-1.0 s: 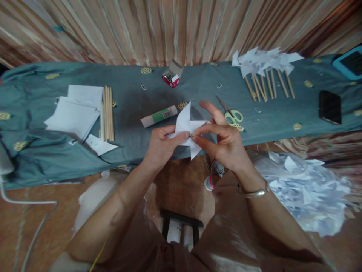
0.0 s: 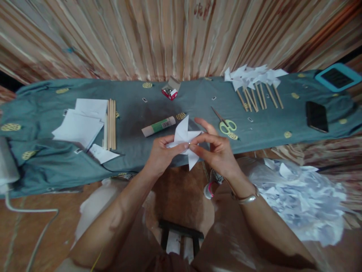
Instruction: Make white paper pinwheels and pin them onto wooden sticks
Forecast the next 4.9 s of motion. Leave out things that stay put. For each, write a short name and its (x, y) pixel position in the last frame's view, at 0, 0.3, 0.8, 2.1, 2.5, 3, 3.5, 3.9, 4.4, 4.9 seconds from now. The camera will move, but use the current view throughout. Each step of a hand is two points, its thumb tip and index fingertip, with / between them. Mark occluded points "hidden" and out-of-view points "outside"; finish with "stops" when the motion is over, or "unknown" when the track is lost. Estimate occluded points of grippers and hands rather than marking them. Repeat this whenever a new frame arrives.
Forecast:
white paper pinwheel with metal tack: (187, 142) (185, 140) (186, 143) (191, 148) (189, 148) (190, 149) (193, 149) (193, 150) (194, 145) (193, 144)
left hand: (192, 145)/(188, 140) (189, 141)/(186, 137) (191, 146)/(187, 141) (194, 148)/(189, 147) (194, 150)/(189, 148) (194, 150)/(189, 148) (199, 151)/(192, 147) (197, 150)/(192, 147) (196, 148)/(192, 143) (195, 147)/(190, 142)
right hand: (191, 147)/(191, 148) (195, 141)/(197, 136) (188, 146)/(191, 143) (191, 150)/(192, 149) (190, 150)/(191, 149) (190, 151)/(191, 148) (193, 151)/(193, 147) stops

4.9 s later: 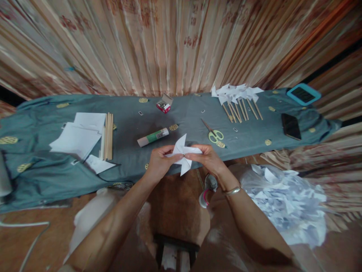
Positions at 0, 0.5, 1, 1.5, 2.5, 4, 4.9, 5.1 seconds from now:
white paper pinwheel with metal tack: (184, 153) (183, 154) (184, 154) (183, 153) (177, 149) (178, 153) (189, 154) (194, 161)
wooden stick: hidden hidden hidden hidden hidden (110, 133) (134, 126) (160, 151)
left hand: (186, 156)/(182, 151) (186, 155)/(181, 150) (186, 156)/(182, 152) (186, 155)/(182, 151) (180, 152)/(177, 147) (113, 141)/(115, 133) (129, 139)/(133, 137) (159, 160)/(158, 158)
right hand: (184, 157)/(186, 155) (183, 157)/(185, 155) (183, 158)/(184, 154) (182, 156)/(182, 152) (178, 152)/(178, 149) (179, 154)/(178, 149) (192, 156)/(193, 151) (196, 162)/(198, 160)

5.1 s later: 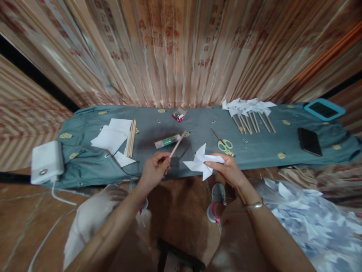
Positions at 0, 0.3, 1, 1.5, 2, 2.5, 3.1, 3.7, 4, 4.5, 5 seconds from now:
white paper pinwheel with metal tack: (203, 162) (189, 174) (184, 162) (183, 161) (184, 162) (183, 162) (184, 161) stops
wooden stick: (174, 152) (181, 176) (183, 175) (182, 179) (182, 180) (182, 179) (181, 180) (180, 181) stops
left hand: (172, 159)/(172, 158) (182, 180)/(181, 186) (180, 179)/(182, 181) (179, 181)/(182, 183) (179, 181)/(182, 184) (179, 181)/(182, 184) (179, 180)/(182, 183) (183, 178)/(184, 178) stops
right hand: (204, 164)/(206, 162) (193, 173)/(195, 175) (190, 160)/(186, 159) (189, 159)/(186, 158) (191, 160)/(186, 158) (190, 161)/(185, 159) (188, 159)/(186, 158) (185, 158)/(190, 158) (184, 159)/(186, 156) stops

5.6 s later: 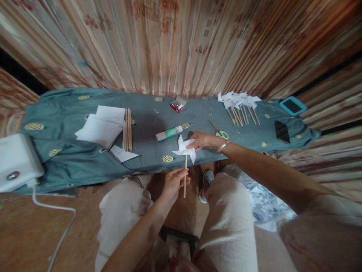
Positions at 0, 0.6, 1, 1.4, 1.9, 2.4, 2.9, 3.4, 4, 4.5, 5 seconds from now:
white paper pinwheel with metal tack: (186, 149) (185, 148) (186, 148) (186, 149) (189, 143) (204, 128) (208, 126) (210, 122) (206, 117) (204, 116) (203, 115)
wooden stick: (186, 173) (181, 172) (182, 172) (186, 172) (186, 170) (199, 154) (199, 150) (198, 146) (196, 142) stops
left hand: (191, 170)/(188, 170) (185, 168)/(184, 170) (186, 168)/(185, 171) (192, 169)/(189, 170) (191, 167)/(189, 167) (205, 153)/(201, 153) (205, 149)/(201, 149) (205, 144)/(200, 144) (202, 141)/(196, 141) stops
right hand: (184, 151)/(188, 148) (185, 152)/(188, 148) (186, 152)/(188, 148) (184, 152)/(188, 148) (195, 133)/(194, 139) (232, 119)/(223, 121) (223, 122)/(223, 123) (223, 123)/(222, 124) (216, 127)/(215, 129) (207, 129)/(207, 132) (206, 129)/(203, 135)

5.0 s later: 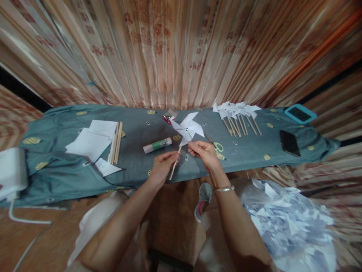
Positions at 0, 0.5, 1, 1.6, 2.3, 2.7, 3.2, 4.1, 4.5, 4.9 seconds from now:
white paper pinwheel with metal tack: (187, 128) (191, 137) (189, 135) (185, 131) (183, 129) (183, 129) (182, 129) (191, 136) stops
right hand: (189, 143)/(190, 148) (206, 135)/(205, 138) (202, 136)/(203, 141) (195, 139)/(196, 143) (187, 142)/(188, 146) (184, 143)/(185, 148) (205, 133)/(205, 138) (198, 140)/(199, 137) (196, 140)/(199, 137) (194, 140)/(196, 139)

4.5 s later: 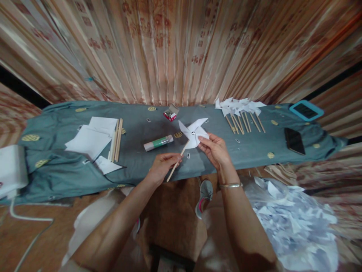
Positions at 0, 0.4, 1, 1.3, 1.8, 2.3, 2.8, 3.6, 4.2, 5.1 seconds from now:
right hand: (198, 138)/(201, 135) (196, 138)/(198, 136) (194, 139)/(195, 137) (193, 139)/(194, 137) (210, 128)/(205, 134) (209, 131)/(210, 131) (206, 133)/(207, 133) (202, 136)/(204, 133) (200, 136)/(201, 133) (197, 137)/(201, 135)

